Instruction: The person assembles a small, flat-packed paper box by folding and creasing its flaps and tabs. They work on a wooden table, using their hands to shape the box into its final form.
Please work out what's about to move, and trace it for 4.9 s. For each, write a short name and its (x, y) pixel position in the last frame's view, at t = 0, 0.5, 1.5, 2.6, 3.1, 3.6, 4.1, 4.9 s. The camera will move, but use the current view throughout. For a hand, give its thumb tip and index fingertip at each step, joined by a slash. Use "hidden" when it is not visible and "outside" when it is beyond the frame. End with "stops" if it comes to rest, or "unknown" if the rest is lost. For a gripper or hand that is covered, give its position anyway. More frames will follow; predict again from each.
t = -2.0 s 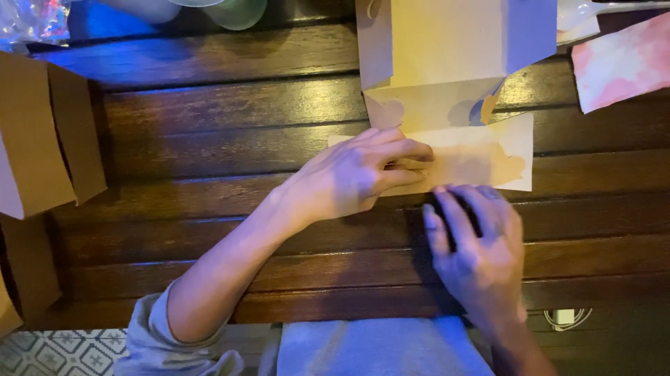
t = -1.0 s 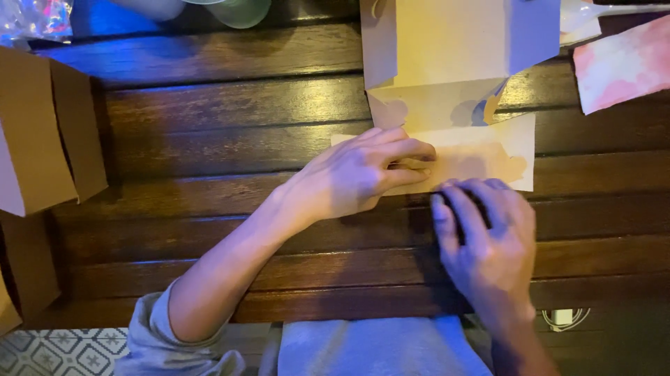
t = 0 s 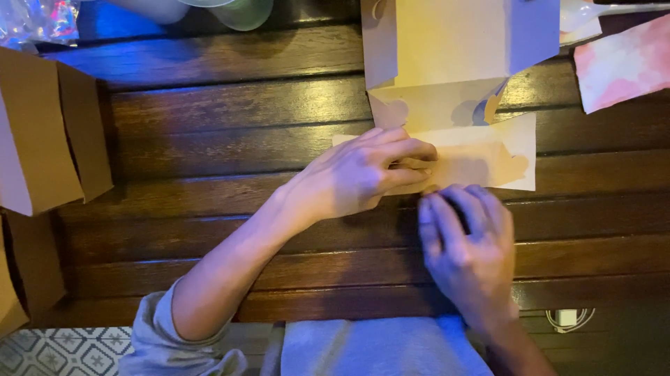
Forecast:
left hand: (393, 178)/(422, 180) (397, 180)/(427, 181) (405, 186)/(422, 183) (407, 186)/(424, 182) (386, 173)/(423, 179) (404, 183)/(424, 182) (387, 176)/(424, 180) (405, 185)/(424, 183)
right hand: (426, 202)/(429, 198) (415, 207)/(420, 201) (410, 207)/(415, 198) (393, 215)/(397, 201) (447, 198)/(445, 193) (407, 211)/(410, 201) (450, 200)/(447, 190) (401, 210)/(409, 203)

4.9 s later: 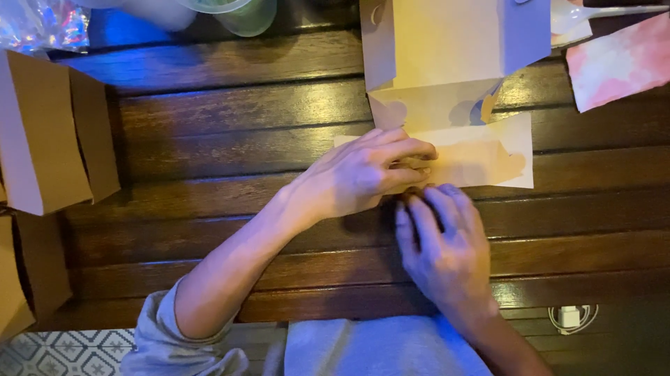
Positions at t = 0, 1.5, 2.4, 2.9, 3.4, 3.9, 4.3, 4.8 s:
flat-packed brown paper box: (444, 99) (445, 99) (449, 99) (443, 103) (444, 114) (436, 145) (436, 169) (435, 162)
left hand: (405, 183)/(424, 181) (408, 179)/(430, 180) (424, 186)/(441, 168) (395, 224)/(394, 164) (374, 222)/(367, 189) (355, 263)/(375, 217) (360, 284)/(367, 243) (323, 251)/(382, 207)
right hand: (402, 207)/(409, 199) (423, 203)/(426, 198) (454, 198)/(494, 154) (470, 218)/(497, 163) (462, 246)/(466, 214) (480, 258)/(459, 212) (492, 281)/(484, 251) (501, 247)/(479, 195)

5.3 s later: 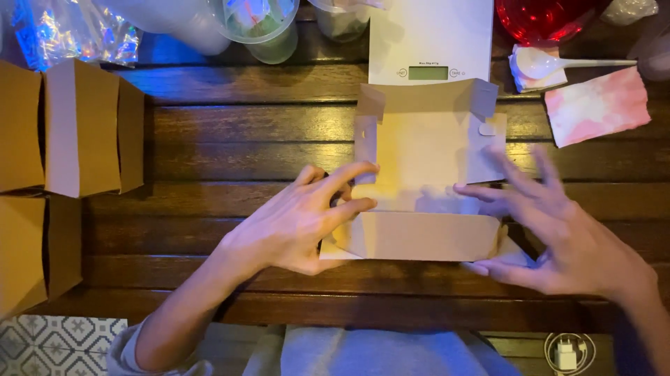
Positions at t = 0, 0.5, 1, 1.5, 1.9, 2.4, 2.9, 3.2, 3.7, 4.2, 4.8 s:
flat-packed brown paper box: (423, 175) (422, 177) (418, 181) (415, 197) (414, 198) (416, 200) (411, 200) (414, 200) (415, 193) (410, 193) (411, 202)
left hand: (346, 262)/(368, 203) (348, 272)/(374, 199) (351, 265)/(369, 191) (346, 272)/(366, 204) (312, 256)/(364, 208) (324, 263)/(362, 214) (322, 264)/(366, 208) (303, 261)/(365, 210) (323, 266)/(360, 211) (316, 252)/(358, 211) (330, 237)/(361, 212)
right hand: (479, 278)/(463, 196) (470, 274)/(453, 212) (531, 226)/(469, 141) (533, 322)/(443, 203) (502, 282)/(475, 248) (503, 274)/(483, 257) (472, 344)/(464, 289) (486, 285)/(459, 244) (471, 255)/(464, 228) (483, 291)/(443, 214) (484, 241)/(437, 219)

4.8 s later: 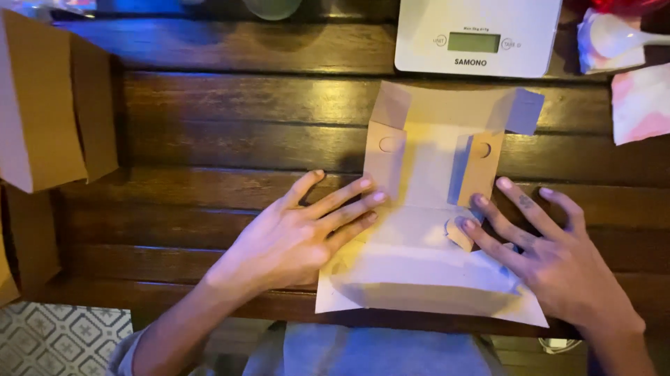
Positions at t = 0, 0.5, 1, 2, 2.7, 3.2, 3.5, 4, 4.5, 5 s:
flat-packed brown paper box: (435, 204) (430, 204) (444, 178) (443, 180) (433, 182) (451, 173) (451, 173) (452, 168) stops
left hand: (339, 241)/(378, 215) (342, 243)/(373, 211) (362, 233)/(357, 227) (377, 237)/(385, 214) (400, 238)/(425, 212) (409, 218)/(439, 201) (411, 224)/(438, 200) (407, 214)/(437, 199) stops
right hand: (514, 251)/(464, 225) (497, 259)/(468, 228) (483, 255)/(494, 227) (474, 245)/(450, 221) (413, 291)/(421, 252) (416, 264)/(420, 252) (387, 259)/(389, 245) (445, 249)/(447, 248) (402, 246)/(405, 242) (403, 251)/(409, 246)

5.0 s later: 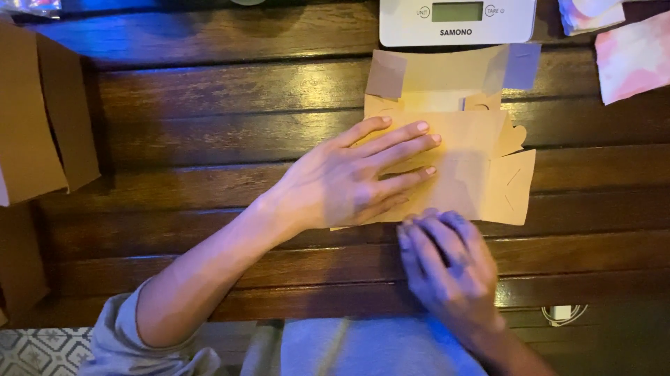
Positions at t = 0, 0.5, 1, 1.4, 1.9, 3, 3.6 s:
left hand: (405, 196)/(430, 173) (408, 202)/(430, 172) (408, 205)/(432, 171) (409, 207)/(430, 172) (408, 205)/(433, 172) (371, 225)/(432, 173) (374, 230)/(432, 174)
right hand: (403, 233)/(409, 226) (430, 227)/(433, 225) (371, 243)/(374, 227) (411, 227)/(415, 225) (440, 224)/(443, 223) (399, 245)/(397, 226) (386, 243)/(384, 229)

